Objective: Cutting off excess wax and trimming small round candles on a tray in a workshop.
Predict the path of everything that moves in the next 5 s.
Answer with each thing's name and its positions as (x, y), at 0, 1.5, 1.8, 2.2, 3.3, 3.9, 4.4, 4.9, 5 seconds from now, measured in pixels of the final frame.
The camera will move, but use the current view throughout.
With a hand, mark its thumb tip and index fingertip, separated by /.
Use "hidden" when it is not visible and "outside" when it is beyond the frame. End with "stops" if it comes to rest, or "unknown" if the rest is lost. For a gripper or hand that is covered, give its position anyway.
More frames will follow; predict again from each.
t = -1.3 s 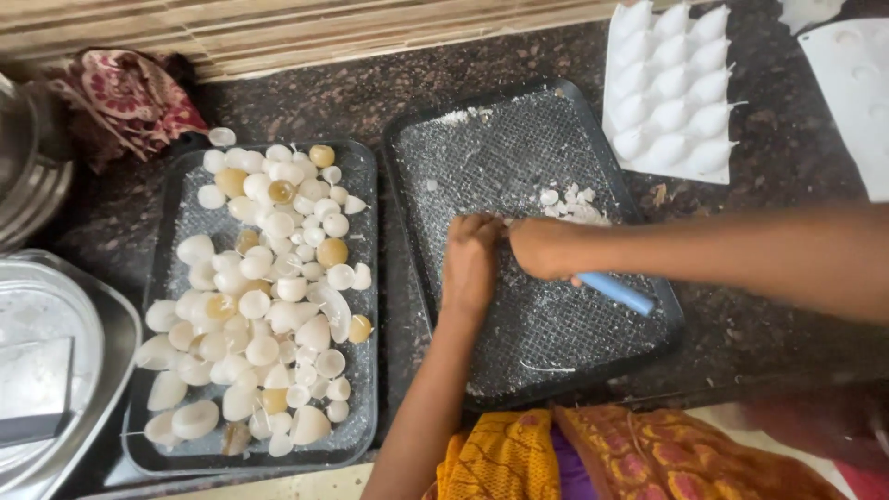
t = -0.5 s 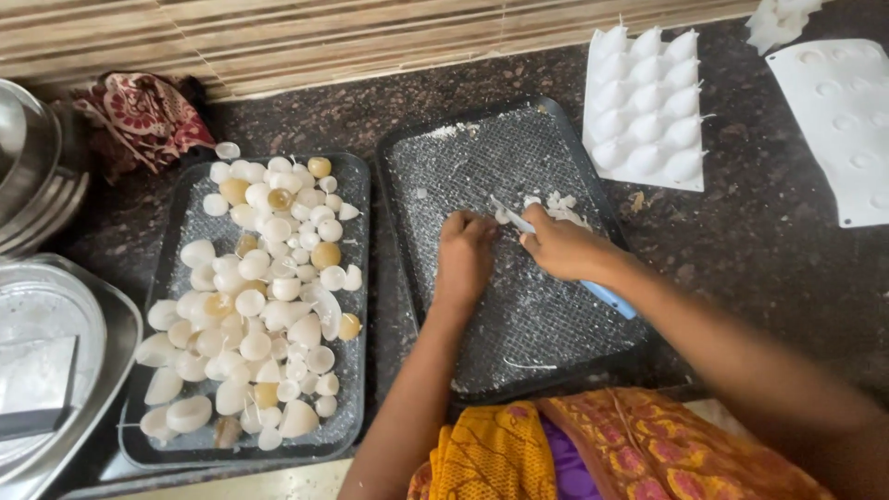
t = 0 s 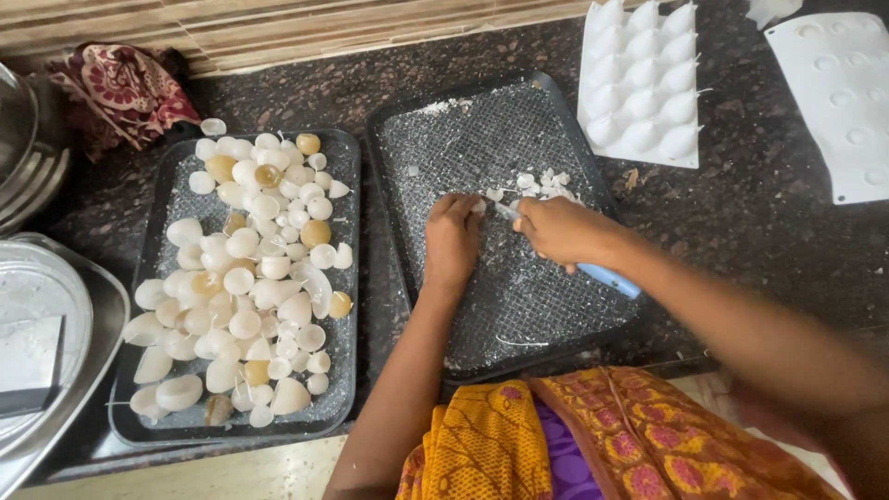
blue-handled knife: (567, 251) (540, 192) (554, 246) (545, 262) (504, 277) (492, 287) (563, 255) (588, 243) (544, 217)
left hand: (477, 212)/(478, 196) (482, 220)/(477, 208) (474, 216)/(473, 211) (466, 226)/(474, 214) (351, 258)/(363, 220) (397, 290)/(392, 265) (432, 299)/(413, 281) (483, 256)/(464, 214) (436, 229)/(412, 198)
right hand: (519, 221)/(526, 228) (514, 208)/(525, 216) (520, 236)/(514, 234) (518, 232)/(509, 211) (479, 274)/(482, 283) (463, 287)/(477, 294) (534, 248)/(534, 257) (558, 228)/(560, 232) (525, 212)/(533, 217)

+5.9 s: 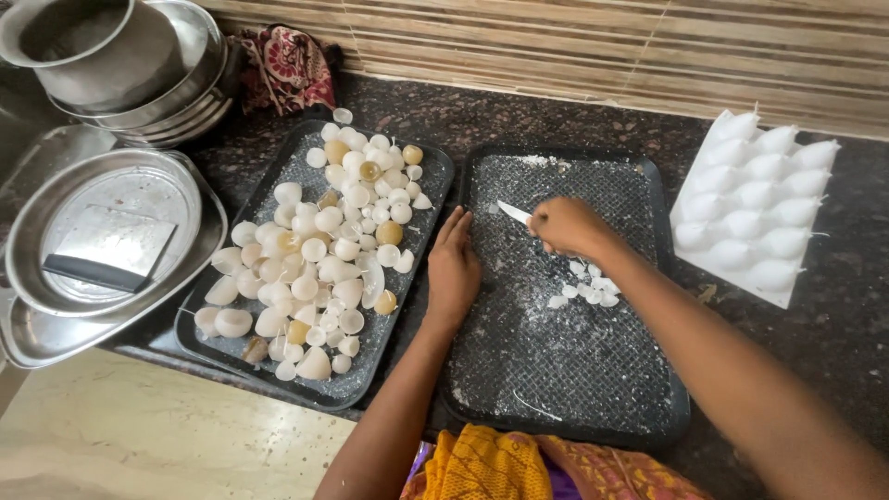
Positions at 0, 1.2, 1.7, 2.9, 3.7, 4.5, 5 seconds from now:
blue-handled knife: (556, 236) (529, 256) (695, 302) (622, 332) (614, 341) (662, 299) (618, 240)
left hand: (463, 239)/(468, 211) (462, 243)/(467, 215) (462, 238)/(464, 215) (466, 249)/(470, 229) (411, 207)/(418, 193) (541, 304)/(544, 272) (541, 303)/(540, 276)
right hand: (532, 222)/(534, 233) (503, 224)/(500, 238) (628, 274)/(627, 268) (584, 308)/(588, 307) (601, 299)/(598, 294) (592, 298)/(591, 297) (568, 284)/(572, 275)

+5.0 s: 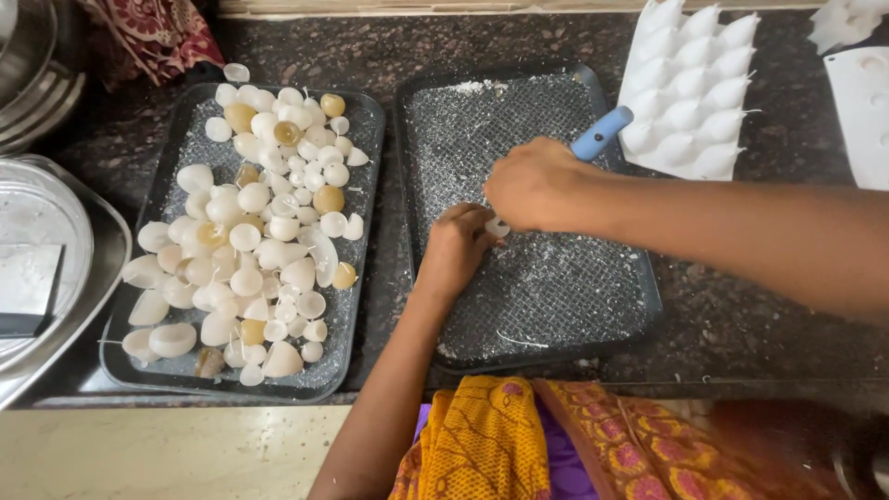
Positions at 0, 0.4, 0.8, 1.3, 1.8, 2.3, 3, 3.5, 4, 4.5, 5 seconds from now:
blue-handled knife: (567, 158) (552, 163) (559, 184) (599, 240) (591, 216) (511, 157) (597, 262) (581, 261) (607, 203) (594, 175) (569, 189)
left hand: (499, 240)/(493, 213) (498, 237)/(488, 223) (494, 234)/(487, 218) (490, 236)/(491, 212) (489, 234)/(484, 204) (491, 227)/(489, 216) (497, 211)/(489, 212) (486, 200)/(481, 203) (517, 213)/(512, 212) (506, 214)/(505, 204) (499, 218)/(497, 211)
right hand: (524, 215)/(526, 205) (504, 233)/(515, 209) (514, 232)/(525, 222) (547, 244)/(546, 242) (533, 228)/(535, 226) (496, 220)/(491, 205) (546, 246)/(546, 243) (536, 246)/(537, 242) (547, 215)/(551, 220) (541, 205)/(546, 206) (524, 222)/(527, 217)

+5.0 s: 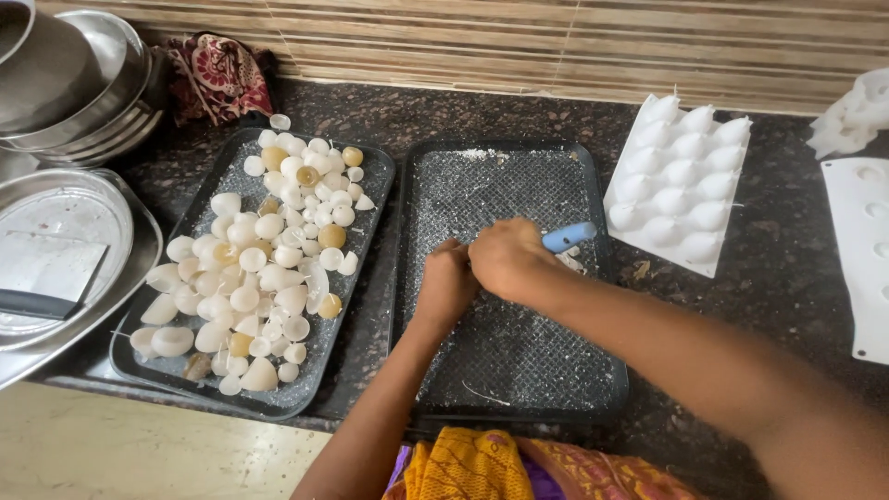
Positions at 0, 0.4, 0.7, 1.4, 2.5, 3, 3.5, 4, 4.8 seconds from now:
blue-handled knife: (542, 246) (541, 247) (571, 291) (581, 294) (570, 275) (564, 267) (580, 271) (566, 270) (599, 273)
small round white candle: hidden hidden (472, 267) (478, 260) (479, 243) hidden hidden hidden hidden
small round white candle: hidden hidden hidden hidden hidden hidden hidden (303, 234) (497, 271)
left hand: (478, 265)/(478, 259) (472, 258)/(469, 252) (466, 258)/(462, 248) (482, 270)/(471, 259) (471, 244)/(475, 225) (508, 250)/(514, 236) (305, 237)/(308, 230) (316, 238)/(297, 220) (498, 283)/(502, 259)
right hand: (499, 271)/(503, 267) (497, 268)/(504, 266) (521, 285)/(524, 286) (533, 284)/(522, 268) (534, 265)/(534, 255) (542, 260)/(546, 246) (556, 270)/(562, 267) (553, 273)/(551, 273) (544, 279)/(547, 287)

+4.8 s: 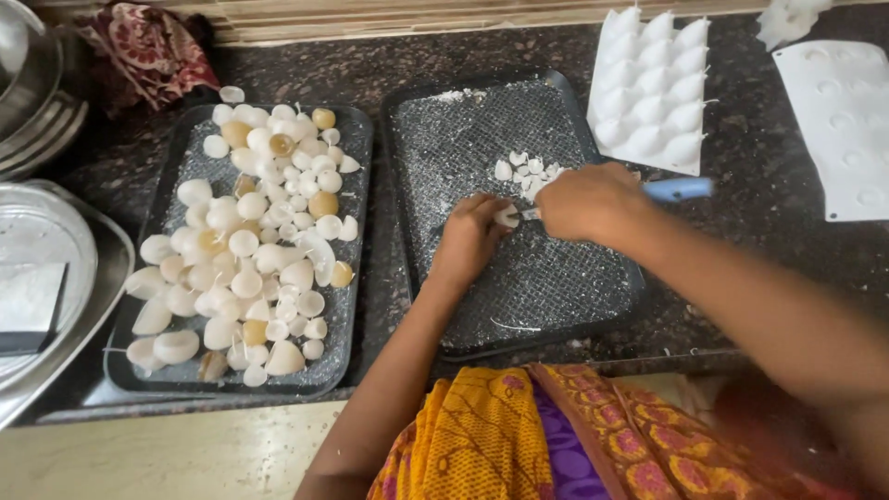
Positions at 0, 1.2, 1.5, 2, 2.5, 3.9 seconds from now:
blue-handled knife: (618, 199) (555, 179) (562, 187) (556, 185) (603, 246) (589, 238)
small round white candle: (507, 217) hidden hidden hidden (506, 211) (497, 201)
left hand: (510, 229)/(511, 202) (493, 224)/(494, 210) (494, 224)/(498, 207) (497, 213)/(492, 208) (508, 213)/(507, 197) (491, 190)/(476, 214)
right hand: (563, 215)/(564, 222) (538, 228)/(528, 216) (536, 231)/(528, 218) (527, 228)/(527, 220) (541, 234)/(545, 238) (535, 221)/(534, 224)

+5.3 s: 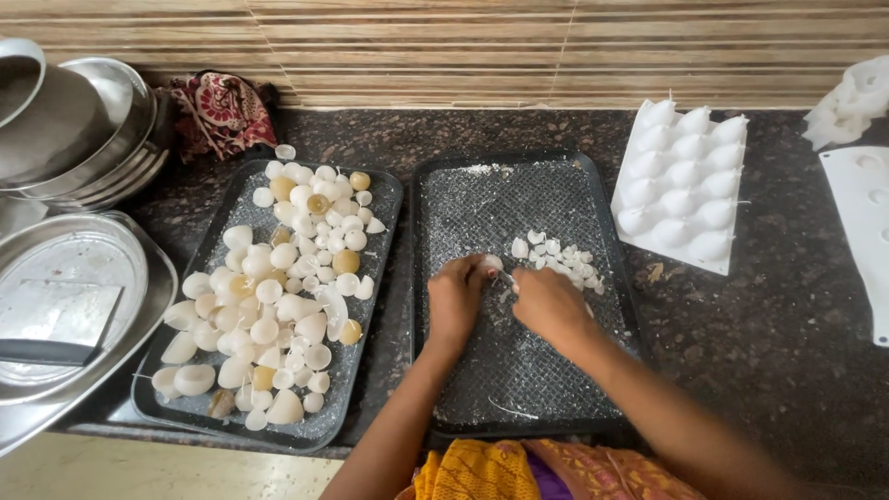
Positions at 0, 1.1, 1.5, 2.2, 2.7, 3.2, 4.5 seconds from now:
blue-handled knife: (556, 308) (551, 316) (572, 309) (578, 282) (614, 294) (607, 292) (568, 209)
small round white candle: (490, 264) (483, 270) (483, 267) (490, 285) (493, 296) (497, 271) (497, 269)
left hand: (487, 268)/(481, 256) (487, 279)/(481, 264) (482, 278)/(481, 257) (501, 295)/(485, 276) (481, 248)/(515, 221) (516, 289)/(497, 263) (494, 274)/(491, 260)
right hand: (525, 299)/(522, 287) (522, 289)/(520, 306) (529, 283)/(532, 289) (530, 262)/(531, 255) (566, 281)/(562, 269) (555, 280)/(554, 276) (528, 248)/(538, 252)

